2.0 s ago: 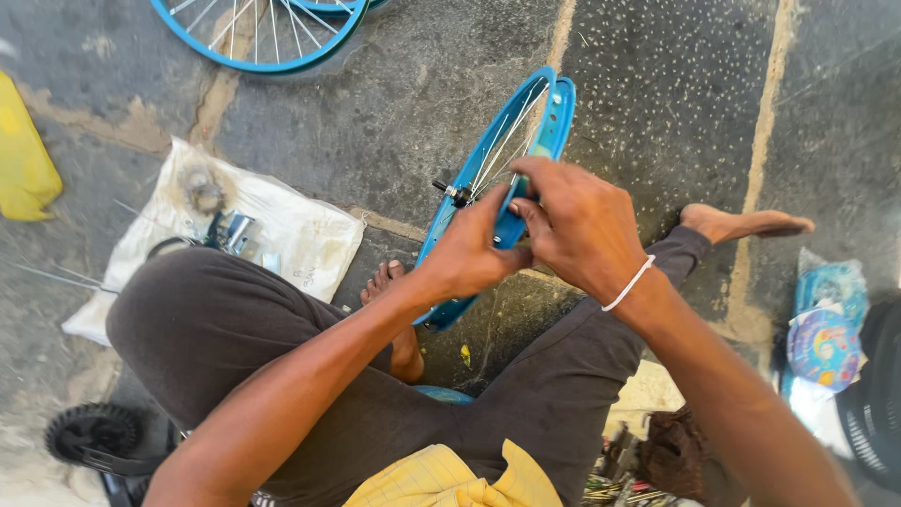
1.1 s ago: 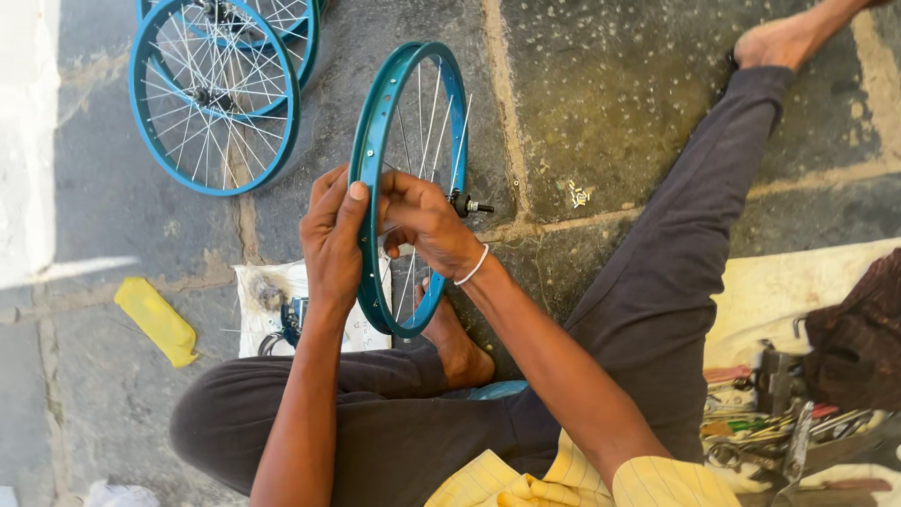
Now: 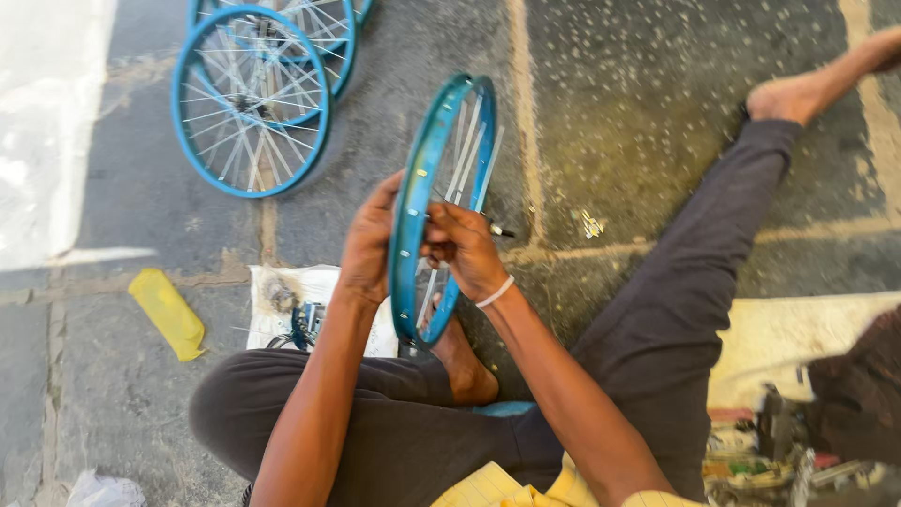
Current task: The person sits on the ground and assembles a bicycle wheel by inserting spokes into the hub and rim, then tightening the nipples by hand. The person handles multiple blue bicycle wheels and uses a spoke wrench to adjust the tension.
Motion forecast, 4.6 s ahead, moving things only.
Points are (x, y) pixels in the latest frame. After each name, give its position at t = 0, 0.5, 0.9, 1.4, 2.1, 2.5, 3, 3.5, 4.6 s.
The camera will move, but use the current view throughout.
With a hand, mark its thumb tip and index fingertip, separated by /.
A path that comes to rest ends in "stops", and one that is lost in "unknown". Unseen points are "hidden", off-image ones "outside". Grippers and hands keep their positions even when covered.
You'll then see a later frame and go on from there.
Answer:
blue spoked bicycle wheel: (443, 211) (445, 218) (446, 230) (453, 222) (454, 220) (468, 219) (436, 219) (441, 214) (446, 230)
left hand: (410, 211)/(412, 173) (420, 226)/(417, 181) (422, 226)/(426, 202) (414, 222)/(418, 194) (399, 220)/(402, 186) (407, 249)/(414, 229) (456, 257)/(439, 251) (476, 264)/(467, 251) (504, 263)/(496, 226)
right hand: (441, 207)/(426, 225) (439, 225)/(432, 238) (435, 225)/(419, 248) (432, 220)/(417, 241) (433, 212)/(423, 237) (453, 194)/(443, 223) (609, 198)/(611, 196) (604, 222)/(608, 220) (473, 245)/(459, 219)

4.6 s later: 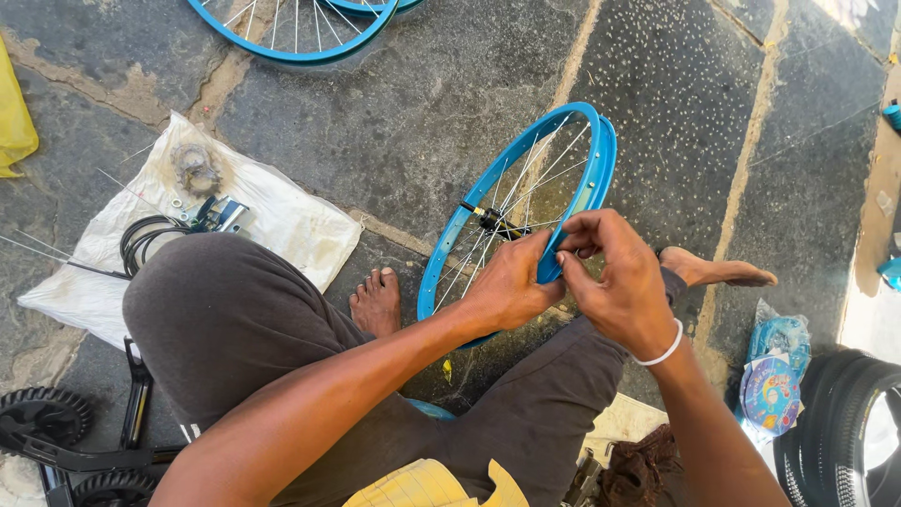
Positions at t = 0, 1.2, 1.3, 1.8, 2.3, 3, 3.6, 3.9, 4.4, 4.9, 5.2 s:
blue spoked bicycle wheel: (515, 223) (513, 222) (515, 224) (517, 214) (492, 209) (488, 203) (498, 181) (507, 186) (509, 173) (512, 191) (516, 166)
left hand: (565, 283)/(567, 248) (545, 273)/(546, 242) (548, 278)/(547, 245) (510, 231)/(508, 197) (427, 228)/(428, 203) (419, 217)/(416, 193) (477, 247)/(456, 203) (523, 243)/(495, 183) (510, 230)/(486, 175) (521, 244)/(517, 193) (513, 224)/(509, 174)
right hand: (562, 256)/(569, 229) (541, 249)/(557, 248) (545, 250)/(557, 242) (552, 228)/(556, 231) (435, 227)/(417, 219) (431, 235)/(428, 219) (461, 262)/(455, 254) (510, 251)/(499, 216) (454, 211)/(456, 226) (501, 212)/(495, 201) (508, 222)/(509, 218)

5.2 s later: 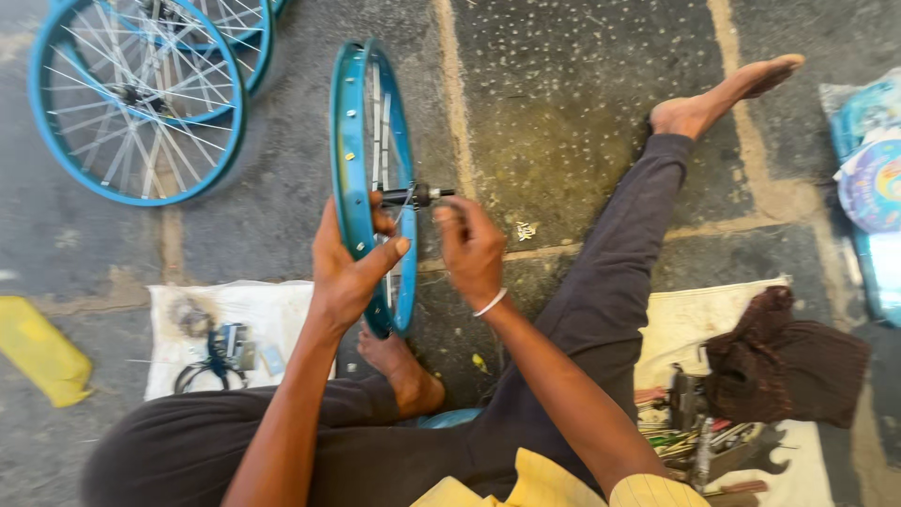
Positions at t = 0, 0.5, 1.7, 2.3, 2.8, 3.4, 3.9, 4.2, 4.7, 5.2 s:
blue spoked bicycle wheel: (374, 192) (372, 213) (368, 225) (371, 236) (391, 233) (395, 223) (398, 223) (395, 228) (397, 222) (389, 207)
left hand: (403, 244)/(376, 200) (418, 272)/(392, 231) (424, 276)/(400, 233) (353, 257)/(340, 222) (329, 260)/(323, 228) (323, 250)/(329, 228) (329, 252)/(329, 225) (323, 252)/(325, 228) (328, 251)/(323, 219) (418, 285)/(380, 257)
right hand: (450, 218)/(454, 211) (533, 224)/(536, 220) (380, 237)/(363, 217) (382, 244)/(375, 266) (378, 256)/(361, 242) (339, 231)/(335, 268) (356, 274)/(352, 252) (362, 269)/(360, 247) (348, 276)/(347, 259) (450, 220)/(451, 211)

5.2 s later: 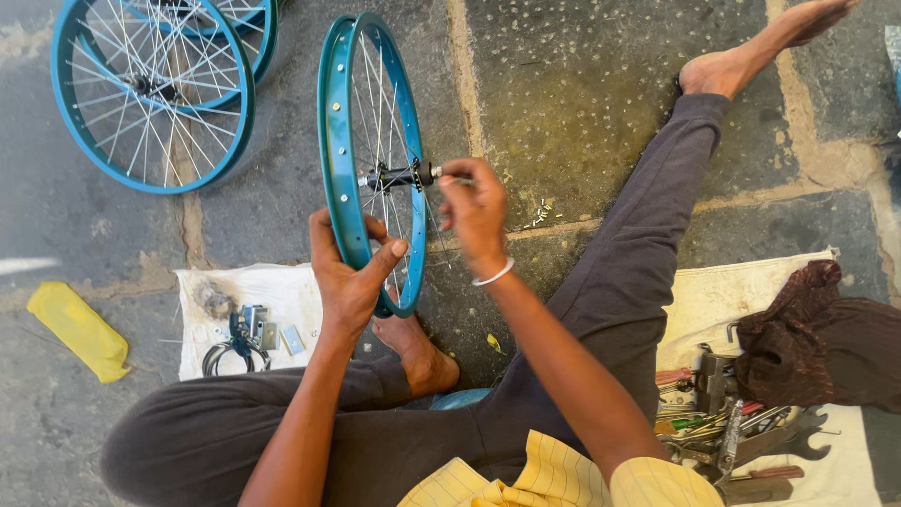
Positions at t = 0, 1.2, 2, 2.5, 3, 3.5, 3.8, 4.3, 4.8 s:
blue spoked bicycle wheel: (373, 169) (398, 195) (395, 209) (400, 212) (403, 212) (398, 215) (398, 216) (394, 209) (388, 208)
left hand: (402, 248)/(364, 220) (445, 255)/(417, 216) (465, 255)/(441, 218) (471, 251)/(445, 223) (475, 252)/(448, 228) (465, 237)/(451, 215) (462, 238)/(448, 210) (456, 244)/(437, 197) (360, 248)/(350, 209)
right hand: (444, 188)/(446, 179) (553, 234)/(550, 226) (444, 218)/(440, 211) (456, 214)/(454, 207) (457, 216)/(454, 206) (434, 226)/(436, 214) (432, 227)/(441, 212) (420, 220)/(436, 206) (386, 235)/(380, 227)

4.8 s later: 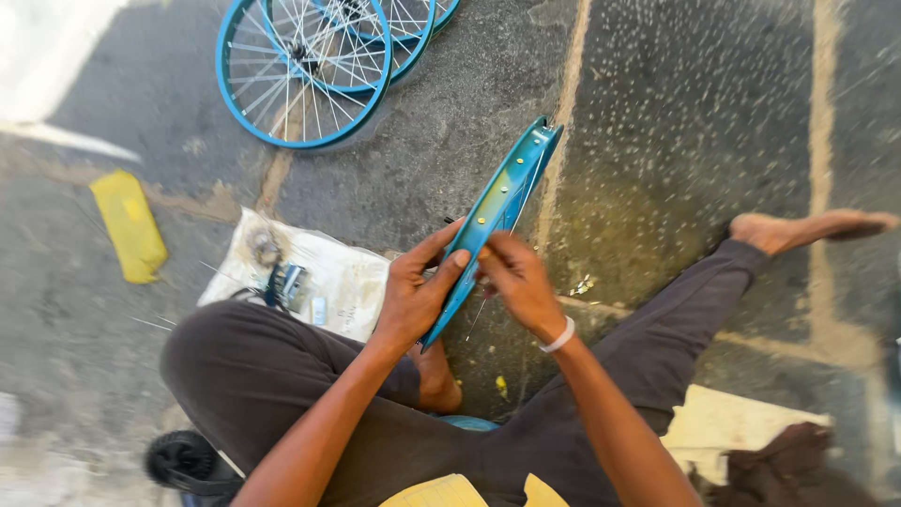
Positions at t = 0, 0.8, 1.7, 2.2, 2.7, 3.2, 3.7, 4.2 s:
blue spoked bicycle wheel: (493, 230) (483, 221) (486, 208) (482, 193) (480, 191) (482, 187) (497, 209) (483, 208)
left hand: (462, 256)/(462, 219) (406, 243)/(402, 218) (491, 252)/(462, 205) (486, 240)/(462, 199) (491, 253)/(474, 208) (509, 255)/(488, 225) (532, 263)/(512, 231) (527, 256)/(511, 213)
right hand: (480, 253)/(471, 243) (421, 246)/(413, 237) (479, 252)/(482, 234) (481, 254)/(486, 252) (545, 244)/(545, 239) (588, 302)/(589, 301) (545, 209)/(531, 200) (510, 216)/(500, 180)

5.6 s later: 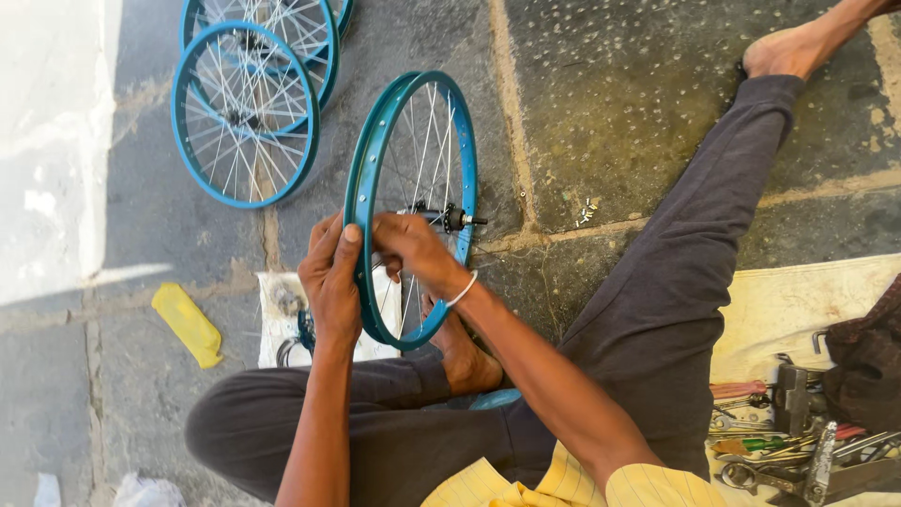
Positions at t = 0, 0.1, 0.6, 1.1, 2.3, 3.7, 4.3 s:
left hand: (353, 230)/(356, 208) (349, 230)/(353, 207) (348, 225)/(355, 206) (417, 289)/(376, 248) (476, 257)/(455, 244) (353, 263)/(355, 238) (343, 255)/(350, 237)
right hand: (373, 214)/(373, 241) (375, 233)/(363, 232) (369, 226)/(363, 232) (403, 220)/(394, 191) (560, 155)/(553, 152) (378, 264)/(365, 254) (369, 260)/(368, 254)

